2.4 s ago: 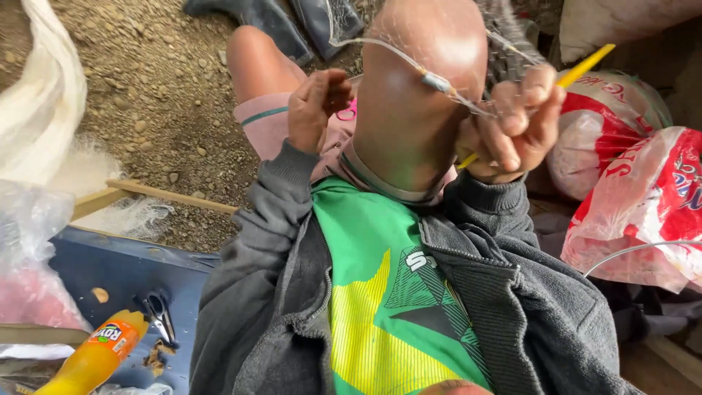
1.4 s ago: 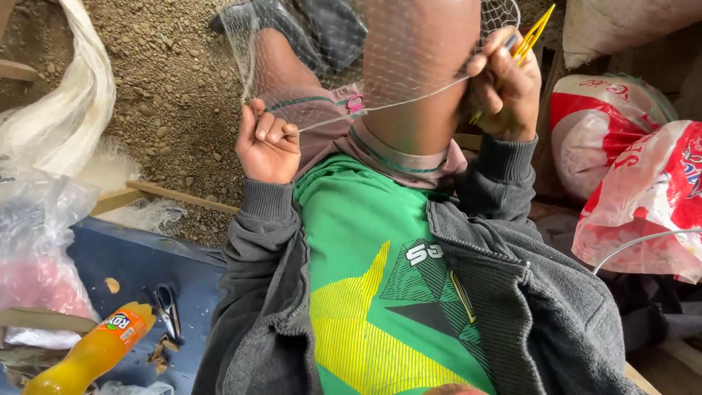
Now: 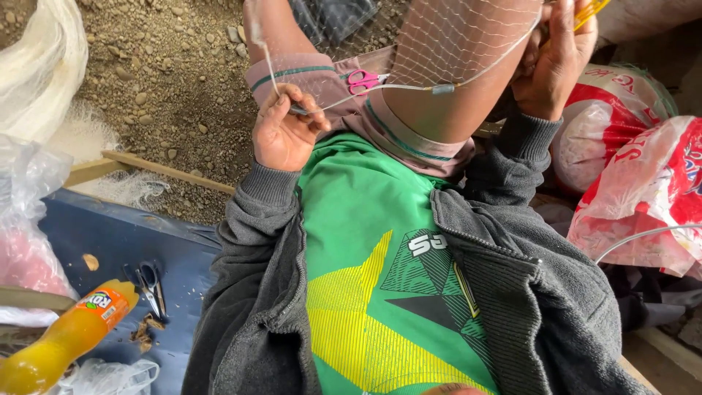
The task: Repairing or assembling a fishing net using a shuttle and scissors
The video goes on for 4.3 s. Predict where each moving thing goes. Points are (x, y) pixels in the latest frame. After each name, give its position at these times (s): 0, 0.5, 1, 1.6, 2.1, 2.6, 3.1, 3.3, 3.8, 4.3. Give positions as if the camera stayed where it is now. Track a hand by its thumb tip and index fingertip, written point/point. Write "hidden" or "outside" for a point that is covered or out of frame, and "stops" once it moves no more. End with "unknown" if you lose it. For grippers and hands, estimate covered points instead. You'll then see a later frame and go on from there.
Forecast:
yellow netting shuttle: (584, 14) (455, 95) (406, 73) (379, 64) (335, 59) (349, 65) (335, 64) (336, 74) (339, 94) (327, 108)
fishing net with weighted line: (417, 44) (399, 33) (443, 29) (451, 48) (443, 42) (447, 36) (457, 40) stops
left hand: (288, 99)/(298, 100) (294, 82)/(303, 82) (317, 43)/(334, 44) (364, 100)/(371, 73) (329, 89)/(332, 60) (333, 87)/(332, 62) (324, 88)/(330, 71) (323, 92)/(329, 77) (333, 105)/(328, 110) (322, 115)/(321, 119)
right hand: outside (455, 110)/(398, 118) (405, 63)/(359, 42) (403, 73)/(361, 41) (359, 89)/(350, 92) (340, 122)/(324, 88) (362, 96)/(354, 111) (391, 72)/(376, 88) (393, 67)/(377, 83) (391, 69)/(383, 86)

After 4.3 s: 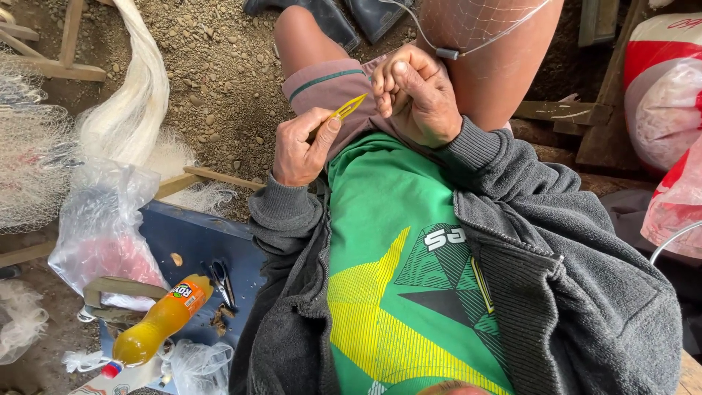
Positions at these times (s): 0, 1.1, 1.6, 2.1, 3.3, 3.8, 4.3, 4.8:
yellow netting shuttle: (342, 112) (233, 96) (208, 119) (228, 159) (334, 106) (312, 118) (274, 135) (246, 140)
fishing net with weighted line: (461, 24) (463, 19) (467, 17) (473, 13) (425, 14) (397, 13) (373, 20) (358, 24)
left hand: (336, 120)/(339, 123) (246, 101)/(261, 94) (193, 114)/(206, 111) (228, 167)/(232, 155) (326, 71)/(364, 72) (308, 95)/(322, 104) (260, 114)/(271, 121) (223, 118)/(233, 119)
right hand: (395, 66)/(391, 84) (393, 66)/(391, 87) (380, 81)/(385, 101) (381, 70)/(379, 90) (387, 68)/(356, 74) (386, 83)/(362, 70) (492, 32)/(464, 31) (520, 5)/(497, 11)

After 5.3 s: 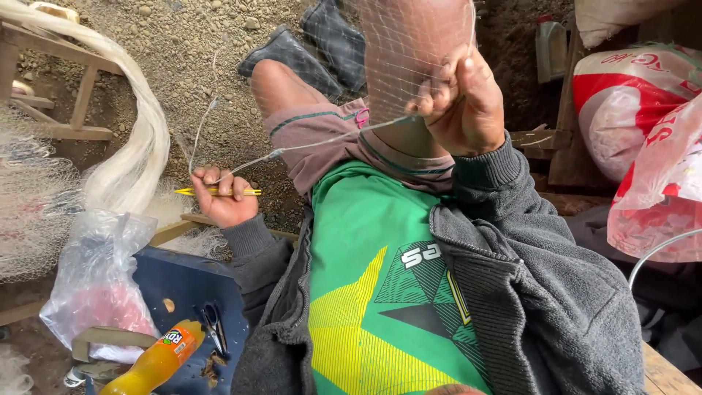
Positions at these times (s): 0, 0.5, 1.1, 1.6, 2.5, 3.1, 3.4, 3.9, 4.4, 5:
yellow netting shuttle: (217, 192) (236, 184) (237, 188) (240, 188) (237, 193) (231, 201) (229, 204) (233, 207) (238, 205) (245, 183)
fishing net with weighted line: (324, 77) (334, 71) (336, 81) (339, 82) (340, 84) (329, 81) (326, 75) (326, 80) (319, 81) (333, 81)
left hand: (191, 178)/(199, 176) (215, 168)/(225, 165) (220, 171)/(229, 169) (223, 170)/(232, 170) (219, 176)/(226, 173) (216, 185)/(224, 184) (214, 186)/(223, 186) (220, 191)/(227, 188) (226, 189)/(233, 186) (235, 161)/(243, 163)
right hand: (467, 62)/(445, 74) (519, 21)/(499, 32) (518, 15)/(507, 23) (516, 12)/(501, 17) (483, 39)/(491, 42) (467, 32)/(468, 35) (477, 29)/(486, 14) (395, 128)/(397, 127) (398, 83)/(370, 48) (423, 56)/(403, 59)

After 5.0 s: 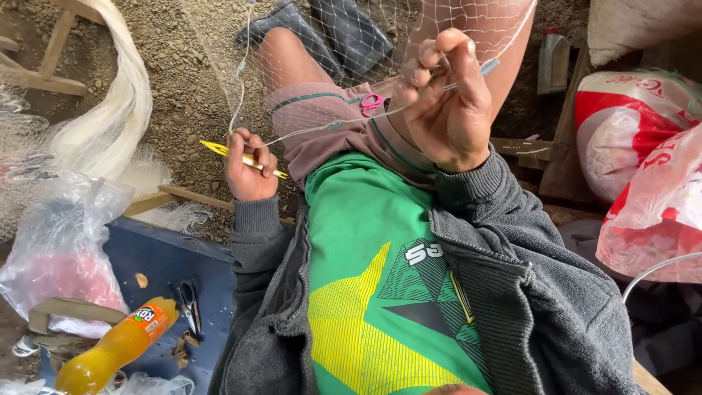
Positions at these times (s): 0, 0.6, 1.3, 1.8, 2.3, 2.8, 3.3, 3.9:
yellow netting shuttle: (244, 159) (269, 119) (349, 100) (392, 83) (393, 74) (425, 83) (416, 62) (350, 13)
fishing net with weighted line: (356, 60) (386, 47) (398, 58) (409, 37) (408, 18) (406, 3) (418, 9) (417, 24)
left hand: (235, 134)/(244, 137) (274, 91)/(280, 97) (334, 97)/(338, 84) (385, 80)/(386, 69) (386, 67)/(384, 63) (422, 90)/(440, 51) (424, 74)/(433, 54) (338, 18)/outside
right hand: (463, 46)/(443, 46) (446, 89)/(426, 75) (441, 83)/(430, 85) (446, 68)/(429, 69) (434, 73)/(428, 68) (425, 82)/(417, 75) (426, 80)/(415, 79) (405, 85)/(402, 82)

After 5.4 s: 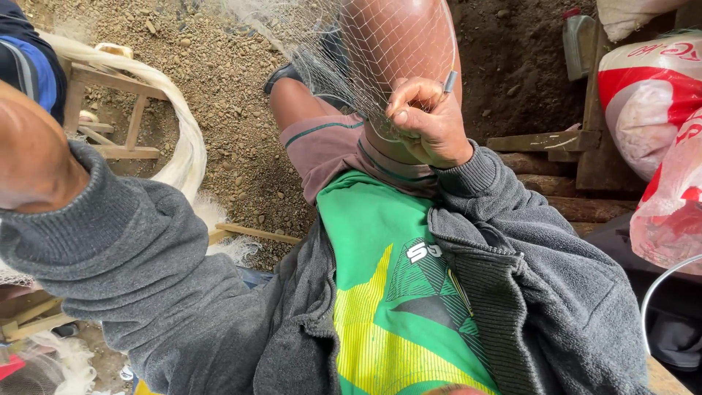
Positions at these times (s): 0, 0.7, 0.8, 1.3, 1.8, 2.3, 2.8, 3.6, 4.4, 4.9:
yellow netting shuttle: hidden (363, 116) (367, 115) (368, 114) (350, 201) (357, 132) (370, 169) (258, 231) (344, 216) (345, 235)
fishing net with weighted line: (375, 60) (376, 61) (377, 60) (371, 54) (373, 62) (375, 65) (375, 66) (377, 74) (374, 78) (368, 80)
left hand: (35, 51)/(58, 36) (353, 117)/(359, 109) (354, 116)/(362, 109) (396, 134)/(404, 111) (356, 200)/(376, 190) (356, 137)/(343, 108) (370, 170)/(374, 156) (247, 239)/(241, 232) (358, 204)/(370, 191) (361, 213)/(371, 204)
right hand: (389, 113)/(391, 111) (385, 121)/(388, 115) (383, 124)/(387, 116) (385, 132)/(383, 124) (373, 126)/(375, 120) (381, 121)/(384, 119) (376, 129)/(380, 126) (379, 137)/(380, 132) (376, 140)/(379, 137) (373, 149)/(375, 147)

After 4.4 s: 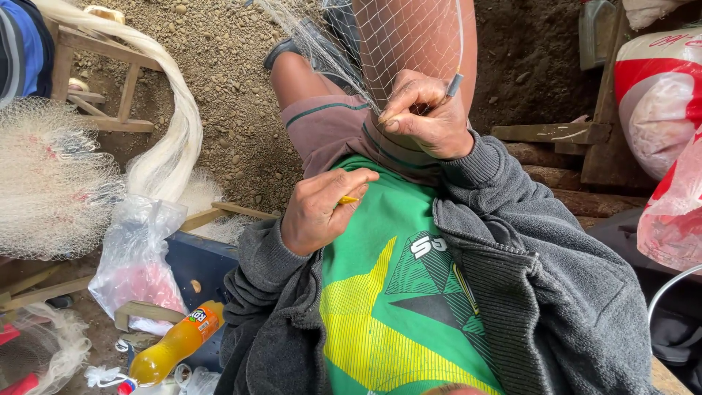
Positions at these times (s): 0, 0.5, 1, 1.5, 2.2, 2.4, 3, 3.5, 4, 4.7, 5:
yellow netting shuttle: (347, 200) (346, 219) (327, 188) (356, 128) (367, 176) (326, 181) (367, 162) (351, 185) (279, 204) (338, 177) (340, 176)
left hand: (361, 187)/(375, 174) (364, 197)/(375, 188) (343, 188)/(352, 155) (358, 131)/(359, 124) (352, 169)/(362, 159) (322, 187)/(334, 177) (369, 154)/(360, 144) (347, 184)/(350, 168) (255, 214)/(258, 204) (372, 151)/(374, 144) (379, 162)/(388, 166)
right hand: (383, 121)/(387, 118) (379, 130)/(381, 128) (383, 130)/(388, 124) (381, 132)/(384, 125) (369, 127)/(371, 123) (367, 126)/(371, 120) (381, 121)/(382, 118) (383, 119)/(386, 116) (380, 124)/(382, 118) (379, 128)/(376, 123) (376, 136)/(374, 129)

